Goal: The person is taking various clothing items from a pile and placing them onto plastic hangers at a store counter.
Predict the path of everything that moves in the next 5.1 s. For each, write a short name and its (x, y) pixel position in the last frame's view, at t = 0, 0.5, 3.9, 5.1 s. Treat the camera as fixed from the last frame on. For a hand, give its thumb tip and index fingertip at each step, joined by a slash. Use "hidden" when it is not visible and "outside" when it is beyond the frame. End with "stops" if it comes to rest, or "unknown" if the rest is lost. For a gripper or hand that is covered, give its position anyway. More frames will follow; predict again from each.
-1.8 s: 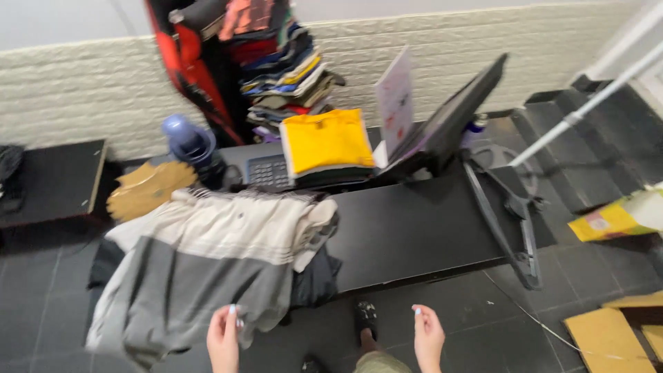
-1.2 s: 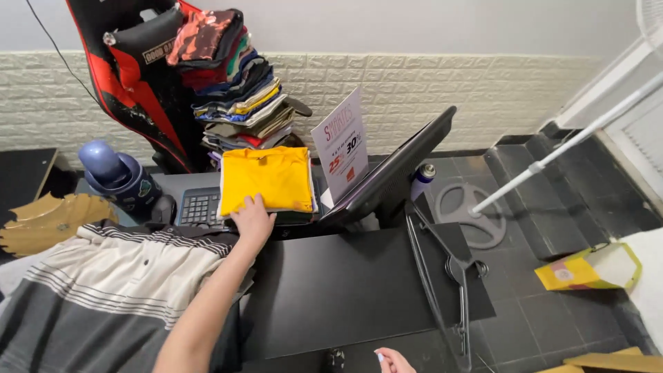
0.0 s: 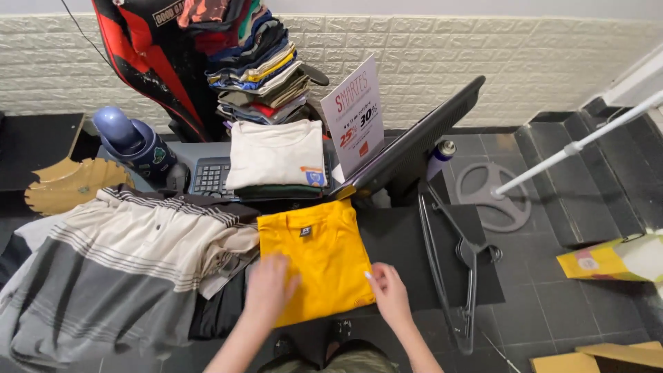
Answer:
yellow T-shirt: (315, 261) (318, 294) outside outside
black plastic hanger: hidden hidden (492, 278) outside
left hand: (296, 278)/(286, 265) (295, 278)/(292, 261) outside outside
right hand: (367, 275)/(368, 271) (355, 309)/(362, 290) (508, 290)/(493, 292) outside

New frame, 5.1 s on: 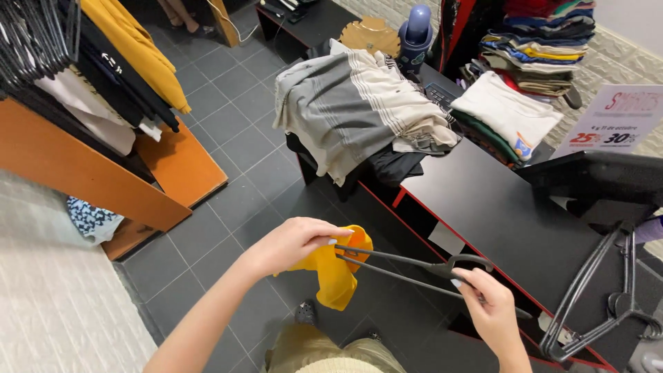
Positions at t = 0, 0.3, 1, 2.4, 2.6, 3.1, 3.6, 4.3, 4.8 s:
yellow T-shirt: (334, 267) (310, 267) (306, 268) (290, 252) (295, 247) (280, 256) (290, 261) (304, 253) (300, 266)
black plastic hanger: (430, 275) (394, 261) (400, 261) (344, 234) (334, 241) (302, 238) (304, 222) (295, 221) (300, 240)
left hand: (330, 239)/(350, 236) (325, 236)/(349, 237) (297, 245)/(307, 232) (291, 223)/(298, 216) (281, 232)/(292, 220) (245, 239)/(259, 234) (252, 228)/(264, 227) (248, 231)/(262, 216) (257, 248)/(263, 240)
right hand: (460, 284)/(451, 275) (412, 267)/(409, 263) (414, 265)/(410, 269) (322, 235)/(331, 219) (332, 222)/(332, 219) (367, 217)/(353, 211) (361, 240)/(366, 226) (415, 235)/(382, 232) (408, 250)/(400, 245)

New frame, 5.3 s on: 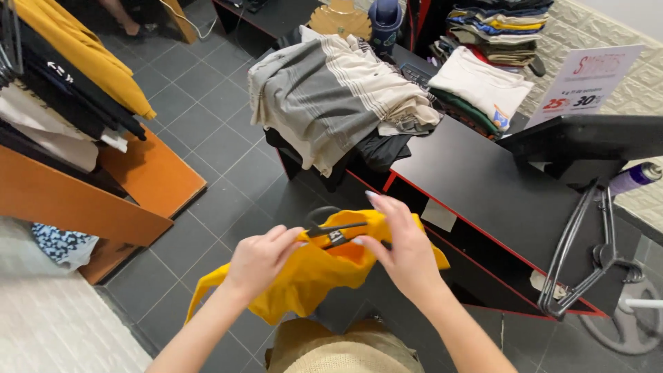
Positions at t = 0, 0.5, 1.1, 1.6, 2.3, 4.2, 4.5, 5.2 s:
yellow T-shirt: (311, 269) (307, 245) (331, 242) (267, 228) (305, 92) (356, 97) stops
white printed T-shirt: (481, 87) (481, 87) (481, 87) (481, 87) (481, 87) (483, 85) (493, 67) (515, 93)
black plastic hanger: (329, 229) (354, 214) (322, 223) (279, 201) outside (400, 60) stops
left hand: (299, 243)/(301, 233) (242, 230)/(238, 218) (268, 239)/(268, 219) (209, 192)/(213, 195) (259, 183)/(259, 186) unknown
right hand: (352, 240)/(362, 208) (358, 195)/(355, 207) (331, 206)/(328, 213) (349, 228)/(357, 225) (433, 38)/(423, 56) (463, 113)/(468, 97) (497, 85)/(495, 76) (539, 113)/(538, 108)

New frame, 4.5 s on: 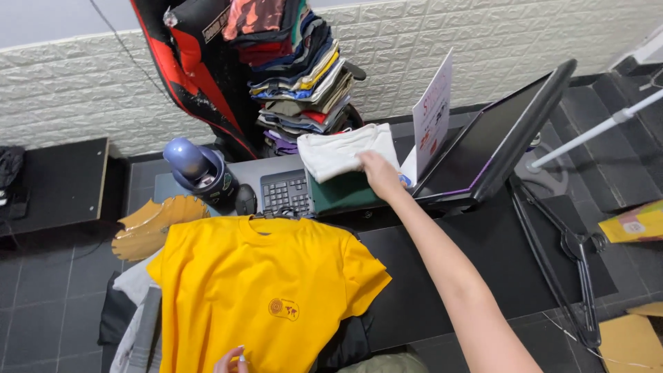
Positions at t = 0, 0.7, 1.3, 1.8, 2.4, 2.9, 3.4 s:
white printed T-shirt: (347, 151) (450, 262) (448, 280) (439, 271) (503, 304) outside outside
left hand: (240, 359)/(241, 345) (332, 301)/(341, 293) (414, 262)/(412, 239) (413, 239)/(415, 228) (466, 297)/(473, 292) outside outside
right hand: (366, 166)/(356, 157) (486, 270)/(474, 256) outside unknown

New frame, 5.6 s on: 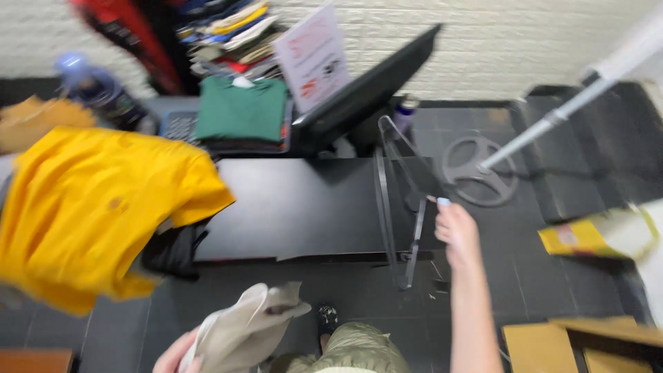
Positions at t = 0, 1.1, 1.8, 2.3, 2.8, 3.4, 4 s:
white printed T-shirt: (243, 329) outside outside outside outside outside outside
black plastic hanger: (412, 197) outside outside outside outside outside outside
left hand: (202, 354)/(203, 329) outside outside outside outside outside outside
right hand: (439, 206)/(444, 213) (236, 318)/(236, 321) (193, 342)/(198, 345) outside (173, 336)/(165, 330) outside outside

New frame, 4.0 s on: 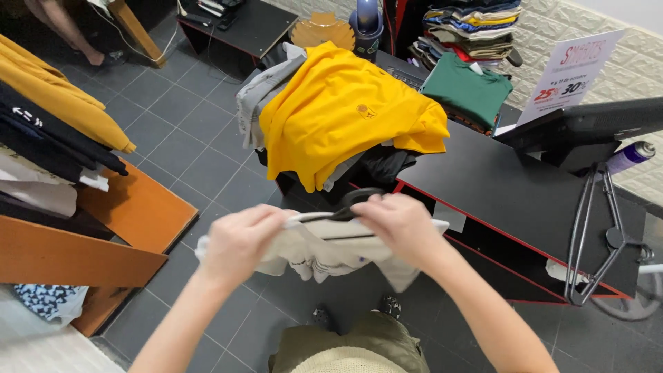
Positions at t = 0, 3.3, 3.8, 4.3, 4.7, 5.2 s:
white printed T-shirt: (326, 247) (344, 120) stops
dark green T-shirt: (466, 88) (468, 88) (500, 32) (482, 160) (459, 176) (506, 180)
black plastic hanger: (342, 212) (399, 76) stops
right hand: (362, 214)/(355, 211) (444, 121)/(451, 102) (513, 51)/(514, 35) (473, 202)/(462, 189) (486, 163)/(519, 161) (506, 173)/(520, 148)

